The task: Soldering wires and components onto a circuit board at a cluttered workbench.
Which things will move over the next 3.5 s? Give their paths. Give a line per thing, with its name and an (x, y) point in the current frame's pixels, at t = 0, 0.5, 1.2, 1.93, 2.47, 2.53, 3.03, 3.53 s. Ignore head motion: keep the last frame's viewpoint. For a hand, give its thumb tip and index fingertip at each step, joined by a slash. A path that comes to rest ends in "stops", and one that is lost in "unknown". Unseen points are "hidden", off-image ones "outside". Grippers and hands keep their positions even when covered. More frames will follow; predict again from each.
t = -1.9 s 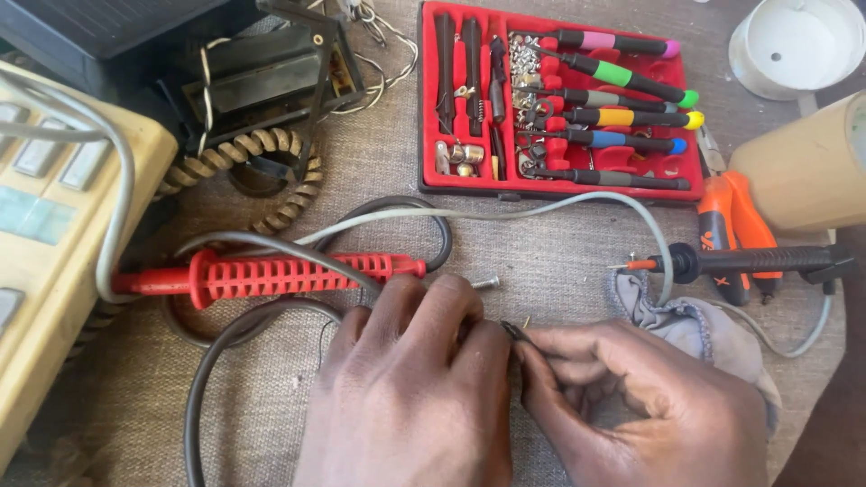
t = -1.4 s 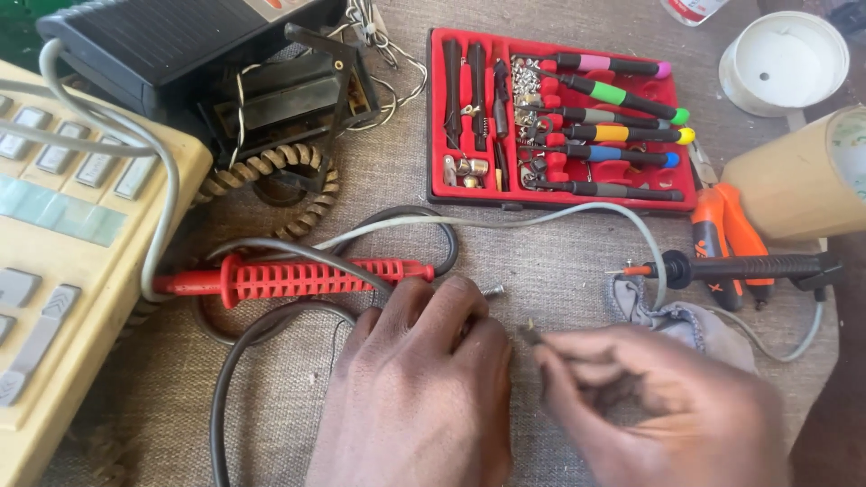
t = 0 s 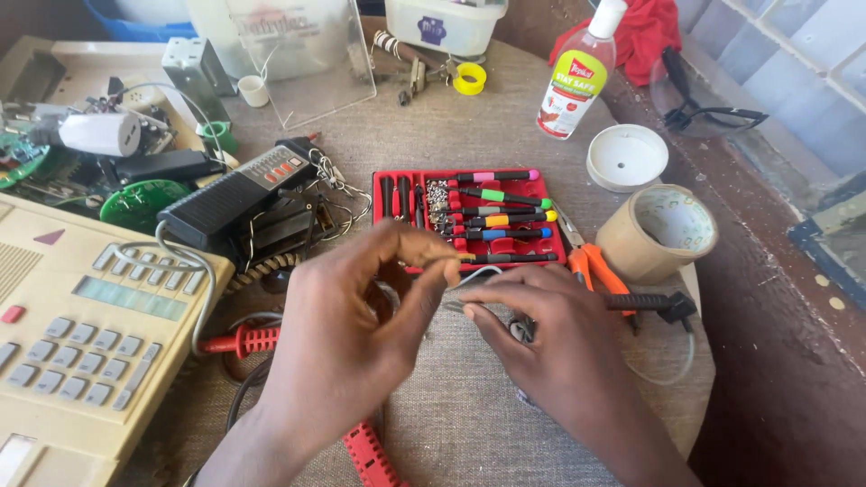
black test probe with orange tip: (629, 302) (629, 302) (629, 302) (629, 302) (629, 302) (578, 303) (664, 337) (654, 381)
short yellow wire: (465, 257) (466, 294) (499, 337) (437, 278) (459, 300) (466, 301) stops
razor blade: (456, 306) (455, 290) (453, 269) stops
left hand: (454, 271)/(453, 272) (455, 294)/(465, 304) (484, 328)/(484, 343) (414, 279)/(429, 291) (441, 299)/(452, 307) (451, 301)/(459, 310) (447, 293)/(452, 312) (451, 288)/(461, 309)
right hand: (472, 310)/(467, 293) (482, 336)/(484, 329) (537, 373)/(530, 335) (449, 394)/(438, 377) (575, 316)/(572, 282) (562, 314)/(556, 284) (653, 350)/(643, 303) (652, 391)/(632, 345)

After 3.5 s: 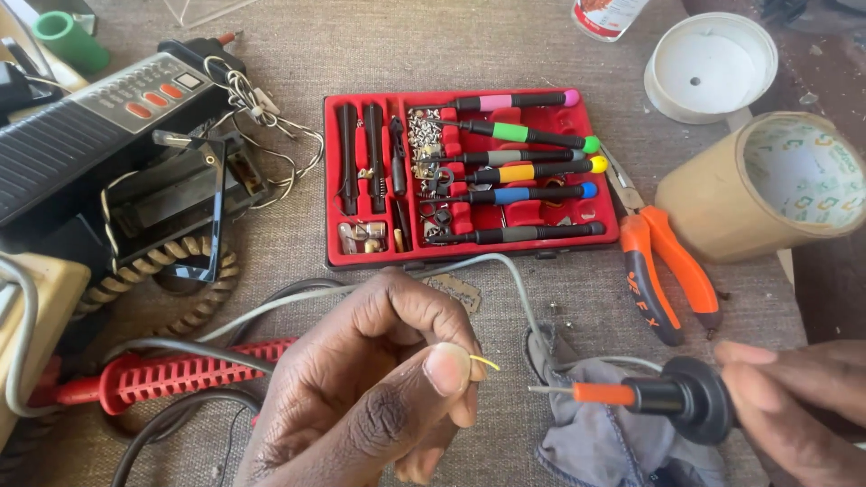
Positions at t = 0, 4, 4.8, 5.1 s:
black test probe with orange tip: (724, 400) (631, 389) (611, 369) (637, 360)
short yellow wire: (483, 361) (359, 320) hidden hidden
left hand: (450, 353)/(467, 375) (432, 363)/(425, 369) (301, 301)/(317, 299) (16, 158)/(19, 146)
right hand: (746, 444)/(725, 381) (651, 422)/(617, 346) (575, 397)/(589, 351) (595, 390)/(609, 340)

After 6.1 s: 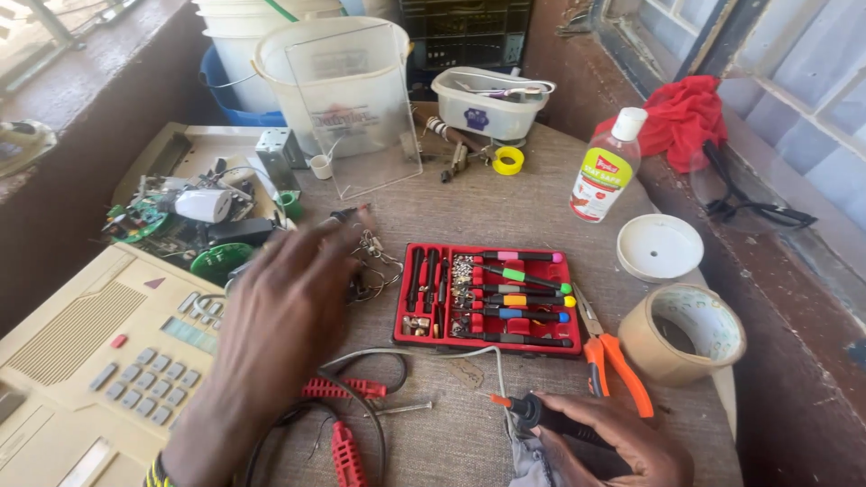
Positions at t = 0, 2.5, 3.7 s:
black test probe with orange tip: (562, 423) (555, 413) (386, 144)
red ribbed test probe: (349, 460) (303, 449) (265, 433)
left hand: (353, 272)/(369, 218) outside (238, 471)/(225, 453)
right hand: (540, 423)/(540, 394) (549, 428)/(544, 394) (389, 155)/(370, 174)

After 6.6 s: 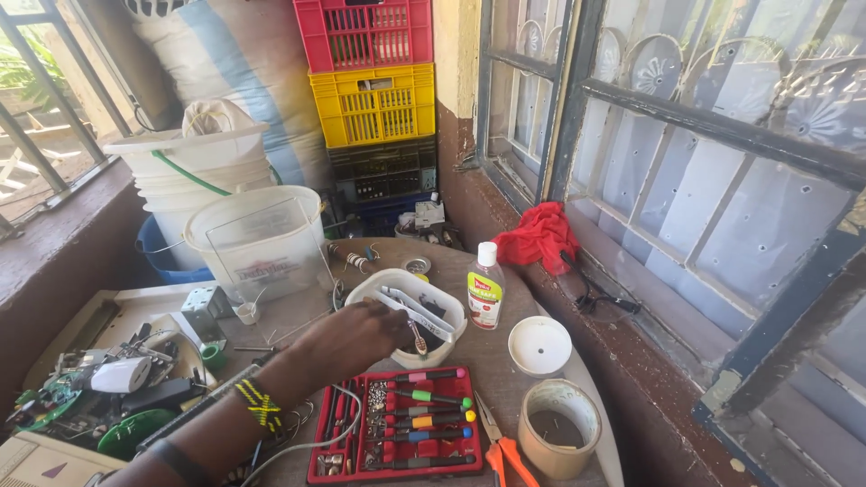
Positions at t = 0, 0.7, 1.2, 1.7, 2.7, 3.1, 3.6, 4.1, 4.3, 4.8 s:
white U-shaped plastic tongs: (417, 313) (406, 336) (396, 358) (373, 345) outside outside outside outside outside outside
left hand: (386, 342)/(406, 340) (393, 283)/(433, 277) (374, 363)/(397, 331) (392, 332)/(401, 313) outside outside outside outside outside outside

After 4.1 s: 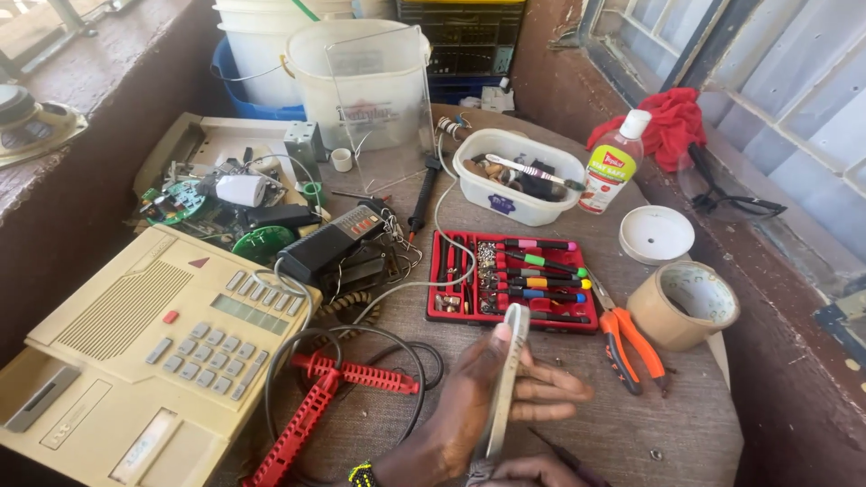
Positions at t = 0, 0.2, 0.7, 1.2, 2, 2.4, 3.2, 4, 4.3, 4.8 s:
grey cloth: (487, 473) (526, 439) (604, 471) (568, 430) (501, 479) (502, 474) (534, 421) (577, 398) (598, 376) (611, 366)
white U-shaped plastic tongs: (503, 386) (500, 392) (475, 392) (489, 390) (490, 389) (501, 387) (507, 357) (537, 347) (540, 346) (546, 356)
left hand: (501, 328)/(526, 366) (502, 321)/(523, 381) (496, 318)/(493, 362) (480, 314)/(520, 311) (491, 326)/(521, 349) (504, 334)/(527, 359) (519, 340)/(535, 373) (528, 347)/(545, 389) (536, 352)/(555, 368) (548, 358)/(576, 378)
right hand: (494, 486)/(496, 477) (525, 463)/(485, 430) (570, 482)/(570, 438) (545, 431)/(550, 396) outside/(502, 449) (495, 481)/(513, 480) (535, 441)/(524, 407) (544, 391)/(550, 376) (558, 356)/(572, 345) (587, 343)/(603, 331)

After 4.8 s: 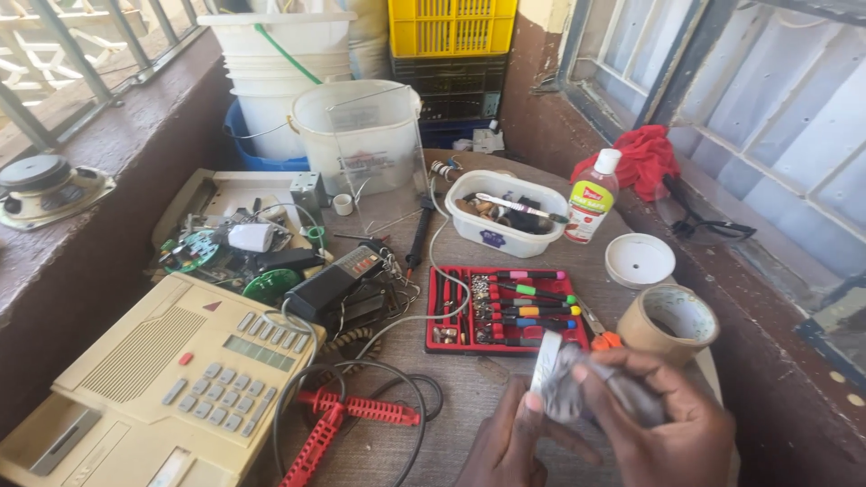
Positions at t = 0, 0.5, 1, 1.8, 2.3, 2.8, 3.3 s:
grey cloth: (602, 392) (593, 395) (662, 382) (577, 424) (610, 388) (611, 414) (613, 405)
white U-shaped plastic tongs: (540, 386) (536, 387) (554, 405) (551, 394) (549, 410) (564, 404) (557, 400)
left hand: (541, 387)/(569, 406) (535, 395)/(566, 393) (576, 423)/(572, 419) (540, 437)/(542, 389) (541, 442)/(546, 395) (578, 404)/(586, 378) (557, 404)/(564, 374)
right hand: (578, 371)/(592, 359) (563, 386)/(575, 377) (649, 372)/(643, 350) (551, 415)/(556, 386) (570, 383)/(592, 400) (596, 422)/(585, 381) (588, 413)/(590, 383)

